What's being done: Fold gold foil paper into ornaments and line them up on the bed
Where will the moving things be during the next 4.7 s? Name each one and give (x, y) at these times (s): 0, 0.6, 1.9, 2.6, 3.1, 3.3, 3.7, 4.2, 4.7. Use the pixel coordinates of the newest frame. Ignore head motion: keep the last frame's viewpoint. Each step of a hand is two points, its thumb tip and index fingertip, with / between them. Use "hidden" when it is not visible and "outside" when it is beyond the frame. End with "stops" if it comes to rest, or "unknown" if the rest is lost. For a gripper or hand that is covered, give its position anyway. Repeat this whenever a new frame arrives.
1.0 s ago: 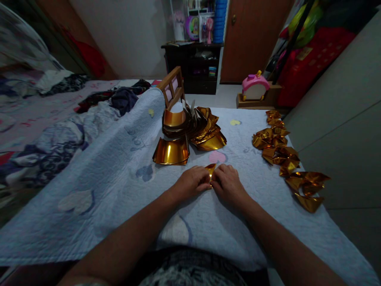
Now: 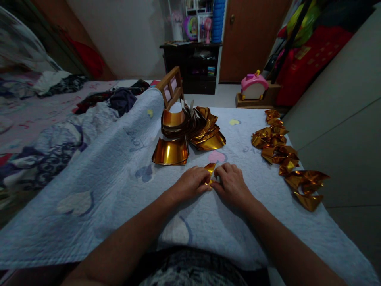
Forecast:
left hand: (211, 188)/(207, 185) (209, 187)/(207, 184) (206, 178)/(209, 179) (205, 180)/(209, 177) (205, 180)/(208, 179) (205, 180)/(206, 178) (204, 182)/(207, 181) (206, 181)/(209, 180) (208, 178)/(215, 176)
right hand: (212, 181)/(214, 177) (223, 179)/(223, 171) (223, 176)/(219, 177) (223, 176)/(218, 177) (225, 180)/(218, 179) (222, 178)/(219, 181) (221, 177)/(218, 173) (222, 178)/(219, 176) (223, 176)/(210, 172)

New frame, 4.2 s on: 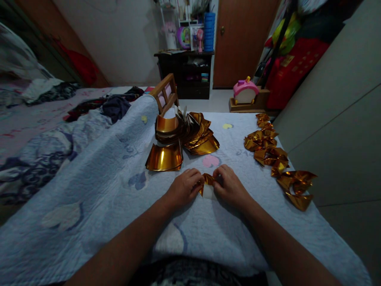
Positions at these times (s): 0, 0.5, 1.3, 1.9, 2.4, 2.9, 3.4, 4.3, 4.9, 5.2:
small folded gold foil paper: (208, 184) (209, 183) (208, 181) (209, 177) (208, 176) (209, 176) (209, 176) stops
left hand: (200, 186)/(203, 185) (202, 182)/(209, 180) (199, 180)/(208, 171) (211, 200)/(211, 188) (211, 195)/(211, 191) (210, 193)/(212, 189) (211, 192)/(212, 187) (212, 192)/(212, 193) (215, 190)/(214, 190) (211, 187)/(213, 187)
right hand: (217, 182)/(214, 180) (217, 180)/(205, 177) (214, 177)/(205, 170) (211, 177)/(205, 174) (218, 188)/(206, 176) (216, 193)/(206, 178) (210, 197)/(205, 177) (220, 182)/(207, 174) (215, 180)/(212, 181) (215, 181)/(212, 182)

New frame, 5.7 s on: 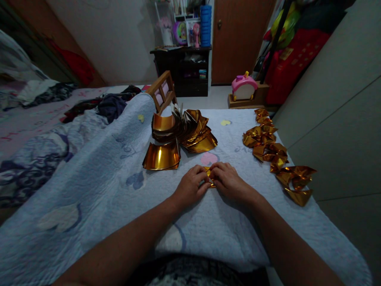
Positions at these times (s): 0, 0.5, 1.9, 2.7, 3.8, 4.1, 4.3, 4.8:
right hand: (215, 179)/(210, 180) (214, 178)/(210, 180) (212, 182)/(213, 183) (212, 182)/(212, 183) (213, 183)/(207, 175) (220, 185)/(214, 181) (217, 188)/(214, 183) (214, 182)/(212, 182)

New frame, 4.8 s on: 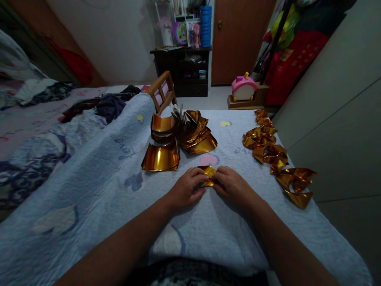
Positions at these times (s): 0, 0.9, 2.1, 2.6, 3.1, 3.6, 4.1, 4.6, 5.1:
left hand: (204, 189)/(211, 182) (202, 178)/(203, 179) (201, 176)/(200, 177) (202, 175)/(202, 173) (203, 178)/(200, 174) (204, 179)/(202, 177) (203, 176)/(203, 177) (203, 175)/(200, 177) (205, 178)/(202, 173)
right hand: (213, 183)/(211, 184) (221, 181)/(214, 180) (217, 178)/(215, 180) (215, 176)/(216, 180) (216, 176)/(216, 179) (218, 175)/(216, 176) (216, 176)/(217, 178) (215, 175)/(217, 177) (213, 178)/(212, 177)

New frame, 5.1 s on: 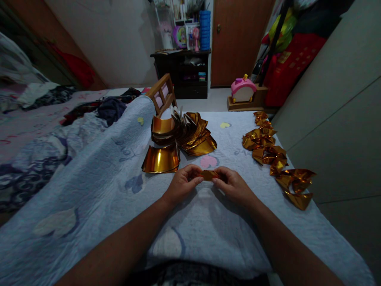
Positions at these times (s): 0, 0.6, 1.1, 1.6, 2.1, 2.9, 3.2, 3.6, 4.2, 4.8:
left hand: (205, 179)/(202, 175) (206, 181)/(204, 187) (207, 184)/(205, 192) (204, 177)/(201, 186) (202, 176)/(199, 184) (205, 177)/(202, 183) (208, 183)/(205, 186) (205, 180)/(202, 188) (202, 174)/(202, 174) (201, 173)/(201, 173)
right hand: (213, 180)/(212, 178) (211, 184)/(213, 185) (210, 184)/(213, 188) (218, 180)/(219, 184) (220, 178)/(220, 184) (212, 182)/(212, 177) (211, 184)/(214, 185) (215, 181)/(217, 184) (217, 177)/(218, 176) (217, 175)/(219, 174)

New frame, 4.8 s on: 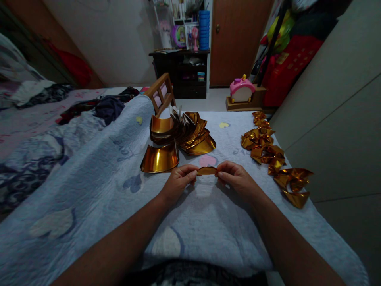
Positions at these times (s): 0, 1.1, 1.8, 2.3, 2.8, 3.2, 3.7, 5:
small folded gold foil paper: (207, 171) (207, 180) (208, 179) stops
left hand: (200, 173)/(200, 172) (200, 173)/(202, 172) (202, 180)/(203, 173) (202, 181)/(204, 174) (201, 179)/(203, 175) (201, 180)/(202, 177) (201, 180)/(201, 177) (200, 176)/(201, 174)

